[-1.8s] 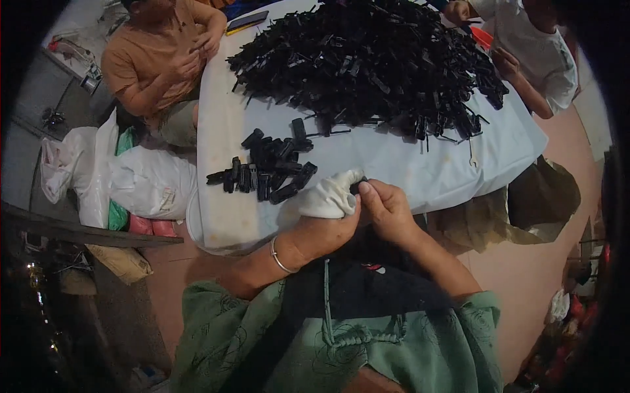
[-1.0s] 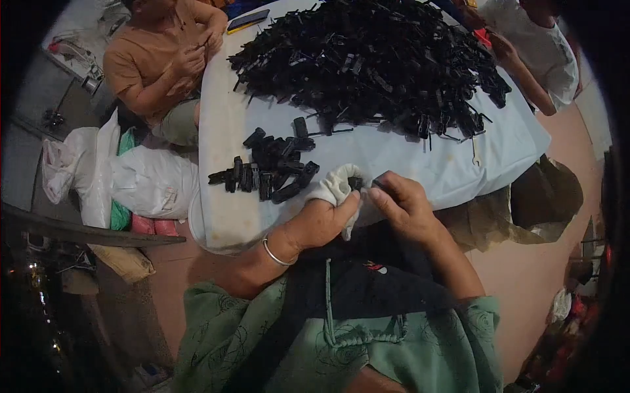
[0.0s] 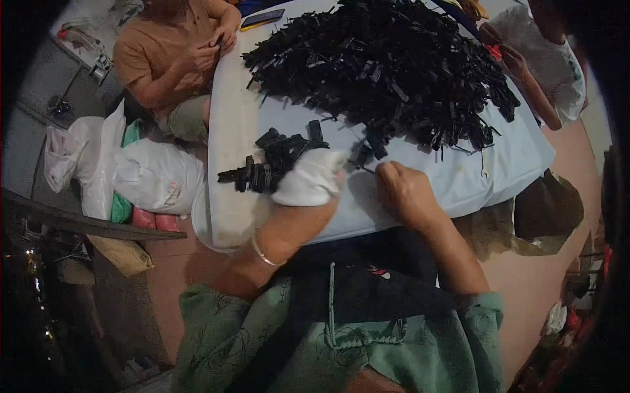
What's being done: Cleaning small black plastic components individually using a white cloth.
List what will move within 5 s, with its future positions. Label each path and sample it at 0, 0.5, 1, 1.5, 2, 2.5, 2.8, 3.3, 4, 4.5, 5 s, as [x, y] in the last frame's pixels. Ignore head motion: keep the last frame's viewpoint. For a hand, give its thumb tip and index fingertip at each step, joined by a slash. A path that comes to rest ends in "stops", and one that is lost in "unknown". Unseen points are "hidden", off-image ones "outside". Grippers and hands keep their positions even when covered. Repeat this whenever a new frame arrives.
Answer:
thin metal pick tool: [368, 170] hidden hidden hidden [374, 200] [384, 207] hidden hidden hidden [380, 196] hidden
black plastic component: [361, 156] [378, 187] [374, 190] [372, 191] [365, 178] [365, 195] [377, 195] [369, 195] [362, 198] hidden hidden
black plastic component: [377, 147] [377, 147] [377, 147] [377, 147] [377, 147] [377, 147] [377, 147] [377, 147] [377, 147] [375, 174] [375, 186]
left hand: [338, 172]/[338, 157] [384, 197]/[389, 182] [375, 200]/[376, 180] [375, 201]/[376, 177] [363, 187]/[365, 171] [359, 186]/[372, 177] [370, 202]/[383, 181] [372, 204]/[379, 183] [359, 205]/[361, 184] [349, 184]/[354, 179] [374, 194]/[377, 177]
right hand: [383, 181]/[384, 174] [387, 185]/[392, 189] [376, 186]/[376, 201] [378, 189]/[380, 203] [382, 207]/[383, 197] [388, 211]/[391, 206] [383, 209]/[387, 202] [385, 204]/[386, 214] [368, 199]/[369, 214] [386, 202]/[390, 195] [379, 195]/[391, 198]

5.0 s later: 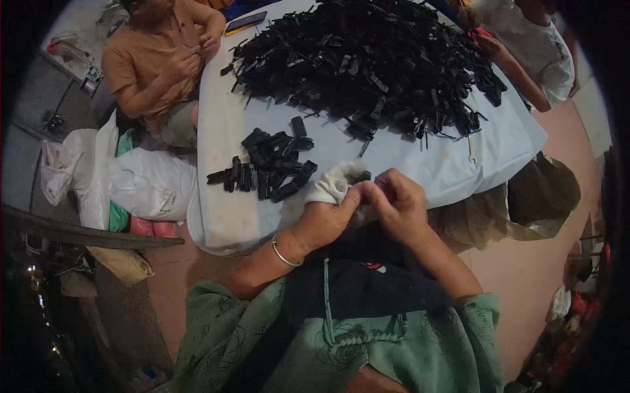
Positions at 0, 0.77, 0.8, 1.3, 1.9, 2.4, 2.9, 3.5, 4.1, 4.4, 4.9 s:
black plastic component: [360, 178] [358, 187] [358, 187] [347, 171] [356, 181] [347, 184] hidden hidden hidden hidden hidden
left hand: [360, 186]/[362, 169] [358, 199]/[357, 184] [359, 199]/[358, 184] [352, 183]/[351, 161] [354, 192]/[362, 171] [337, 191]/[342, 172] [346, 173]/[346, 156] [353, 179]/[353, 164] stops
right hand: [365, 187]/[378, 189] [360, 185]/[359, 202] [361, 184]/[360, 202] [372, 197]/[369, 192] [366, 190]/[369, 209] [358, 180]/[360, 192] [387, 159]/[385, 141] [380, 169]/[376, 154] [362, 181]/[368, 179] [366, 167]/[375, 176] [359, 170]/[361, 186]

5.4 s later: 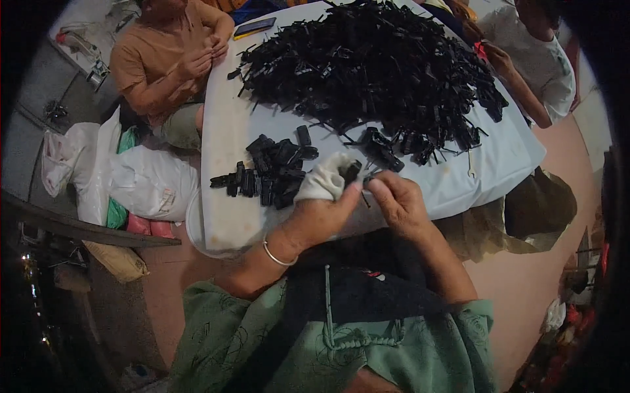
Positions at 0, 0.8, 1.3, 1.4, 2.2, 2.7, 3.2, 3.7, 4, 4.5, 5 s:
black plastic component: [351, 172] [363, 190] hidden hidden hidden hidden hidden hidden hidden hidden hidden
black plastic component: hidden [378, 179] [370, 179] [363, 177] [365, 194] [339, 168] [355, 188] [358, 194] [362, 194] [353, 193] hidden
left hand: [358, 186]/[354, 164] [361, 203]/[368, 182] [290, 161]/[297, 140] [300, 164]/[304, 141] [363, 205]/[363, 188] [343, 180]/[342, 163] [352, 196]/[361, 175] [359, 205]/[368, 187] [359, 205]/[366, 185] [352, 206]/[355, 187] [341, 178]/[342, 166]
right hand: [368, 188]/[370, 196] [363, 198]/[369, 207] [372, 211]/[377, 205] [374, 214]/[376, 205] [366, 196]/[370, 209] [370, 204]/[369, 194] [376, 212]/[374, 207] [373, 201]/[380, 204] [364, 201]/[369, 213] [353, 201]/[356, 214] [385, 196]/[384, 177]

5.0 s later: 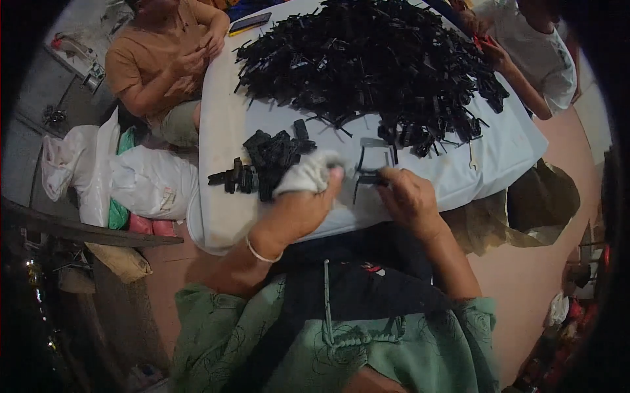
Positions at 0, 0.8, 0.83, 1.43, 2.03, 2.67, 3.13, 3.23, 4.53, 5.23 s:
black plastic component: [371, 179] [362, 188] [363, 189] [363, 177] [361, 185] [358, 180] [362, 185] [366, 184] hidden hidden
black plastic component: hidden [379, 162] [379, 163] [373, 151] [373, 151] [373, 151] [373, 151] [373, 151] [386, 157] [374, 178]
left hand: [338, 172]/[339, 160] [364, 184]/[369, 178] [364, 185]/[368, 178] [358, 184]/[360, 170] [362, 193]/[360, 176] [357, 189]/[362, 168] [363, 197]/[368, 178] [365, 197]/[369, 175] [365, 186]/[362, 169] [369, 184]/[372, 172]
right hand: [384, 189]/[383, 170] [374, 196]/[367, 179] [374, 197]/[368, 180] [363, 182]/[371, 186] [364, 184]/[365, 200] [373, 195]/[374, 193] [368, 193]/[374, 204] [366, 192]/[371, 205] [385, 169]/[393, 156] [370, 195]/[370, 190]

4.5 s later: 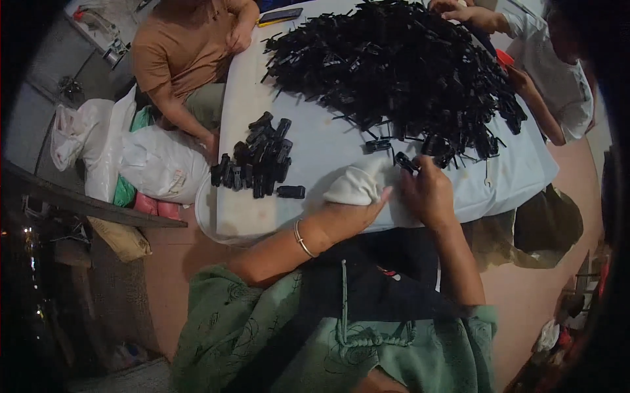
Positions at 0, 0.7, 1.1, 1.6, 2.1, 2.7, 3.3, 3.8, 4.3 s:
black plastic component: [407, 164] [397, 183] [388, 185] [387, 188] [386, 186] [386, 190] hidden hidden hidden
black plastic component: [377, 146] [377, 146] [377, 146] [377, 146] [377, 146] [377, 146] [378, 158] [390, 177] [437, 179]
left hand: [384, 189]/[382, 172] [388, 188]/[392, 177] [387, 199]/[389, 181] [386, 197]/[387, 177] [382, 195]/[386, 174] [381, 200]/[384, 180] [339, 109]/[347, 93] [382, 123]/[397, 110] [402, 122]/[413, 105]
right hand: [403, 176]/[412, 164] [389, 199]/[389, 194] [392, 187]/[395, 200] [390, 189]/[385, 199] [390, 197]/[393, 192] [381, 196]/[383, 212] [394, 165]/[405, 166] [407, 173]/[413, 175] [435, 166]/[436, 178]

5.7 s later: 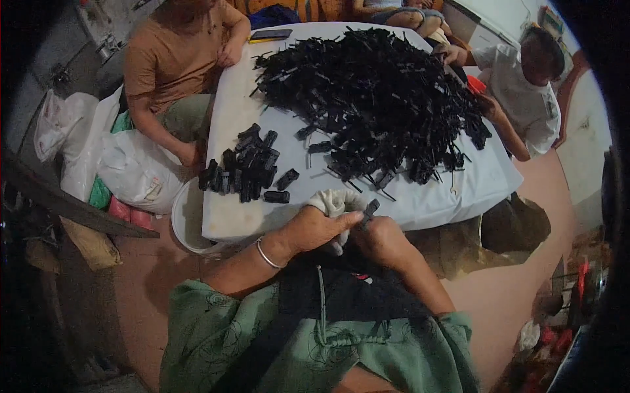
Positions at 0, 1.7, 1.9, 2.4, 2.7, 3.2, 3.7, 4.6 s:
black plastic component: [370, 209] [364, 204] [332, 187] [361, 211] [367, 212] hidden hidden hidden
left hand: [360, 214]/[362, 205] [360, 217]/[363, 199] [324, 195]/[326, 182] [352, 219]/[360, 206] [348, 230]/[350, 219] [296, 184]/[303, 167] [353, 192]/[356, 184] [370, 209]/[374, 197]
right hand: [356, 237]/[357, 232] [362, 208]/[359, 217] [350, 220]/[349, 210] [358, 222]/[363, 224] [363, 221]/[364, 229] [387, 199]/[393, 196] [375, 206]/[373, 203] [381, 190]/[384, 200]

